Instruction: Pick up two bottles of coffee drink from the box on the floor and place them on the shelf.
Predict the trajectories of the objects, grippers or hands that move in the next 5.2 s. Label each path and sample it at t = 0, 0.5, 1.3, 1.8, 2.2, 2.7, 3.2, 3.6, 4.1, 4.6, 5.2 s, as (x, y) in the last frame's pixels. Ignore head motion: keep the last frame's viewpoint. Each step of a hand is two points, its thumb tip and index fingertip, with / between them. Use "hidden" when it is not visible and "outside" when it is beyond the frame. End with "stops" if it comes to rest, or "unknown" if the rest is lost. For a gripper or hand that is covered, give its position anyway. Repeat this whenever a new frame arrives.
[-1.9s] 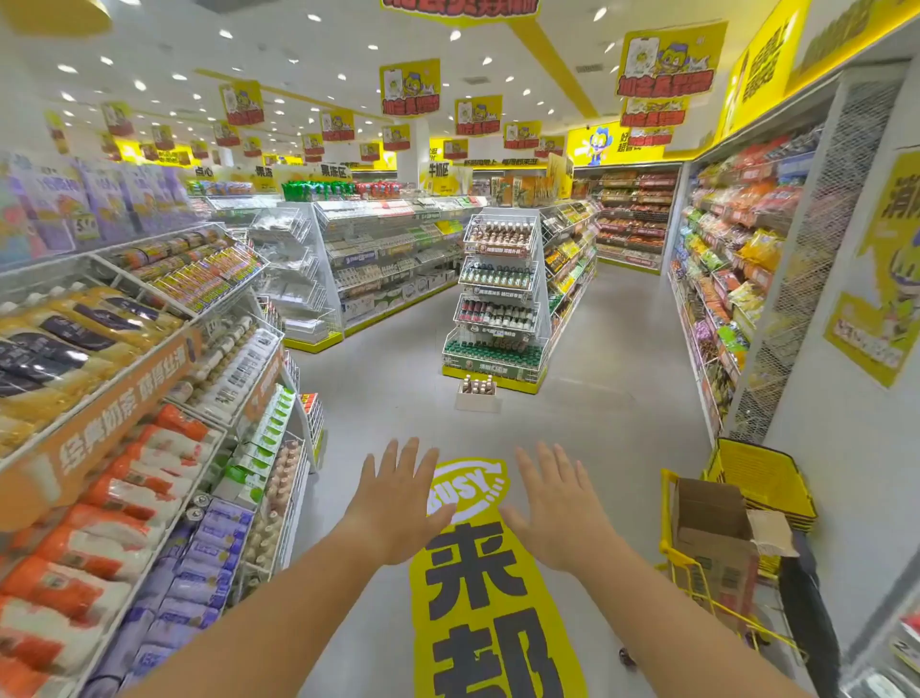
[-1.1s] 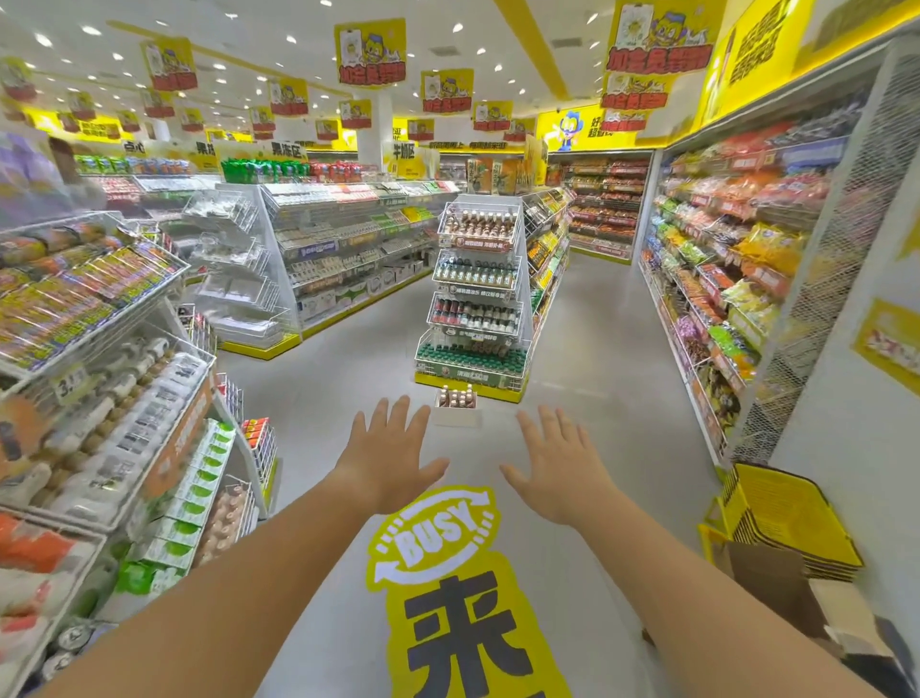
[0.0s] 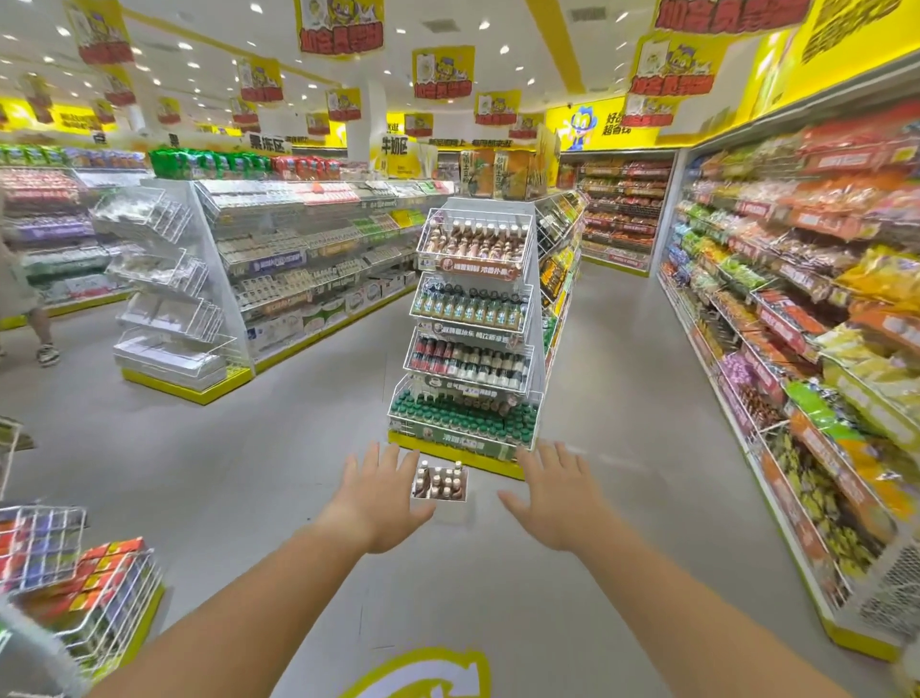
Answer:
brown Nescafe coffee bottle: hidden hidden (425, 466) (425, 466) (425, 466) (425, 472) (425, 465) (430, 434) (435, 360) (435, 272) (441, 226)
brown Nescafe coffee bottle: hidden hidden (456, 461) (456, 461) (456, 461) (453, 466) (454, 460) (455, 430) (456, 356) (458, 271) (469, 225)
left hand: (433, 496)/(412, 447) (448, 360)/(435, 339) (428, 359)/(421, 348) (430, 437)/(423, 428) (419, 462)/(419, 463) (427, 476)/(425, 470) (428, 467)/(425, 462) (433, 432)/(433, 428) (438, 358)/(439, 354) (440, 267)/(441, 265) (448, 219)/(441, 217)
right hand: (503, 484)/(520, 444) (486, 354)/(499, 338) (454, 358)/(462, 348) (457, 434)/(463, 426) (461, 469)/(461, 468) (453, 476)/(457, 471) (456, 468)/(456, 464) (457, 434)/(456, 428) (458, 358)/(458, 353) (457, 268)/(458, 267) (467, 221)/(469, 220)

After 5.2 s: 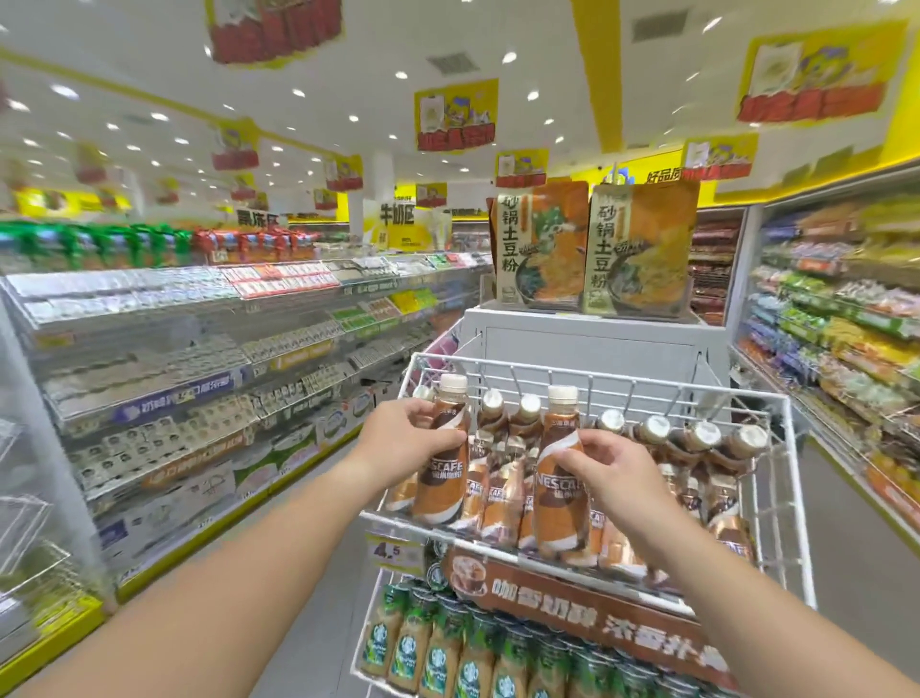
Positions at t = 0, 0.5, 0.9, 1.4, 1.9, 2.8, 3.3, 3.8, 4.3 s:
brown Nescafe coffee bottle: (443, 453) (443, 469) (443, 472) stops
brown Nescafe coffee bottle: (561, 474) (502, 474) (479, 478) (484, 484) stops
left hand: (469, 433)/(441, 409) (459, 452)/(445, 432) (462, 454)/(443, 458) (464, 453)/(443, 461) (453, 494)/(447, 455) outside outside outside outside
right hand: (552, 450)/(557, 443) (495, 446)/(512, 449) (477, 457)/(484, 480) (480, 457)/(505, 451) (464, 496)/(493, 449) outside outside outside outside

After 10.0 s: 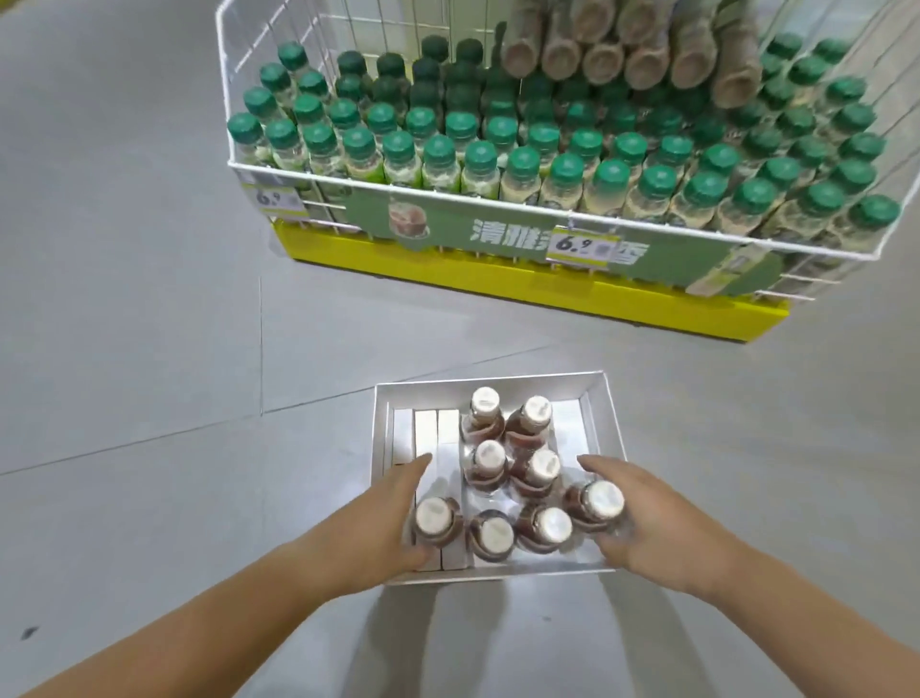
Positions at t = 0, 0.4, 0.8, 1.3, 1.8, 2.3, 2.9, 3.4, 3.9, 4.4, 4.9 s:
brown Nescafe coffee bottle: (437, 521) (450, 499) (458, 425) hidden hidden hidden hidden hidden hidden hidden hidden
brown Nescafe coffee bottle: (594, 505) (589, 500) (611, 412) outside hidden hidden hidden hidden hidden hidden hidden
left hand: (436, 550)/(433, 455) (457, 536)/(459, 501) (460, 451)/(462, 412) unknown
right hand: (593, 536)/(570, 469) (588, 530)/(587, 501) (607, 423)/(596, 389) outside unknown

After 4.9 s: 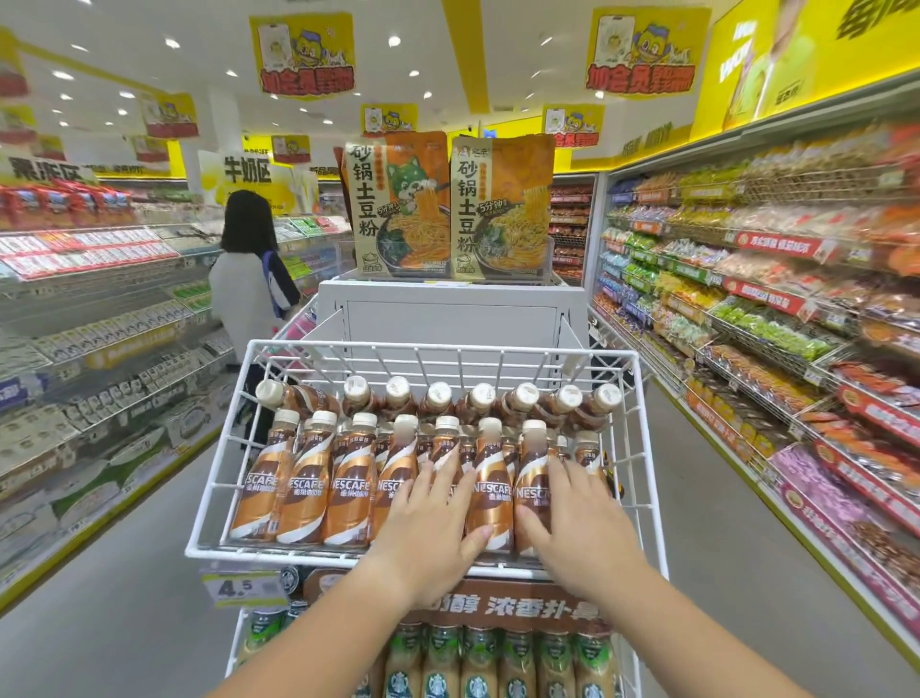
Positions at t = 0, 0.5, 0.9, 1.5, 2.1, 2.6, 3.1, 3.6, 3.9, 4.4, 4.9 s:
brown Nescafe coffee bottle: hidden hidden hidden outside outside outside outside outside outside outside (219, 520)
brown Nescafe coffee bottle: hidden hidden hidden outside outside outside outside outside outside outside (607, 498)
left hand: (489, 522)/(472, 462) (458, 672)/(447, 560) outside outside outside outside outside outside outside outside (246, 504)/(265, 481)
right hand: (520, 498)/(551, 452) (511, 696)/(551, 596) outside outside outside outside outside outside outside outside (595, 463)/(603, 452)

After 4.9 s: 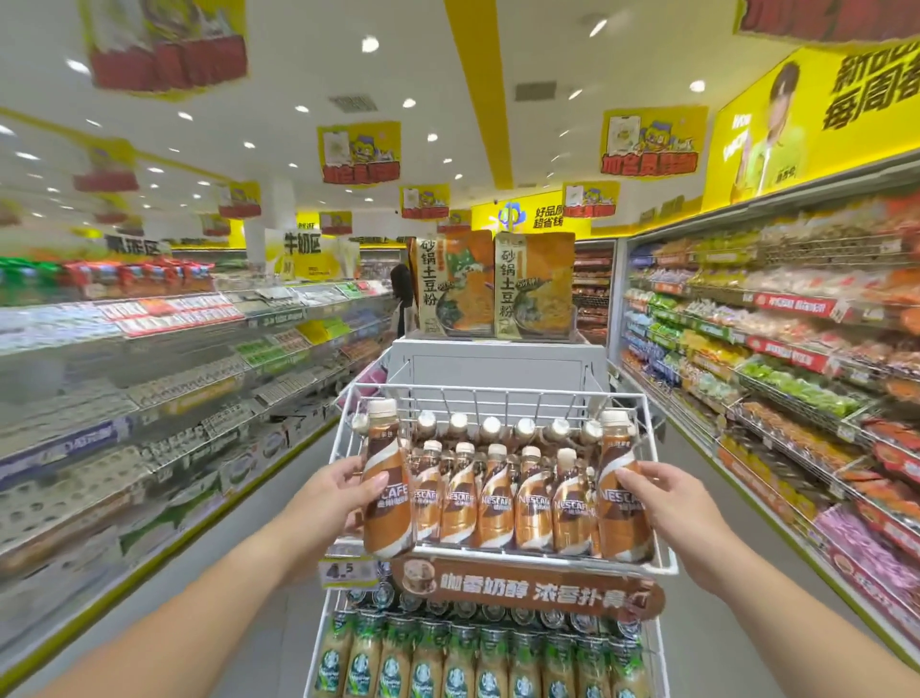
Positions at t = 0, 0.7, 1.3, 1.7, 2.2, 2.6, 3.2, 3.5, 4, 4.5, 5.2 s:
brown Nescafe coffee bottle: (622, 488) (608, 503) (605, 506) (608, 508) (609, 507) (608, 509) (607, 504) (607, 504) (607, 504) hidden hidden
left hand: (391, 478)/(393, 470) (369, 470)/(369, 459) (359, 479)/(356, 465) (389, 483)/(365, 442) (390, 496)/(363, 458) (386, 497)/(359, 452) (393, 532)/(363, 458) (424, 625)/(390, 514) outside outside outside
right hand: (613, 464)/(621, 463) (607, 488)/(613, 498) (615, 498)/(616, 505) (609, 506)/(619, 491) (609, 506)/(619, 480) (604, 515)/(617, 481) (563, 530)/(597, 492) (560, 606)/(594, 528) outside outside outside

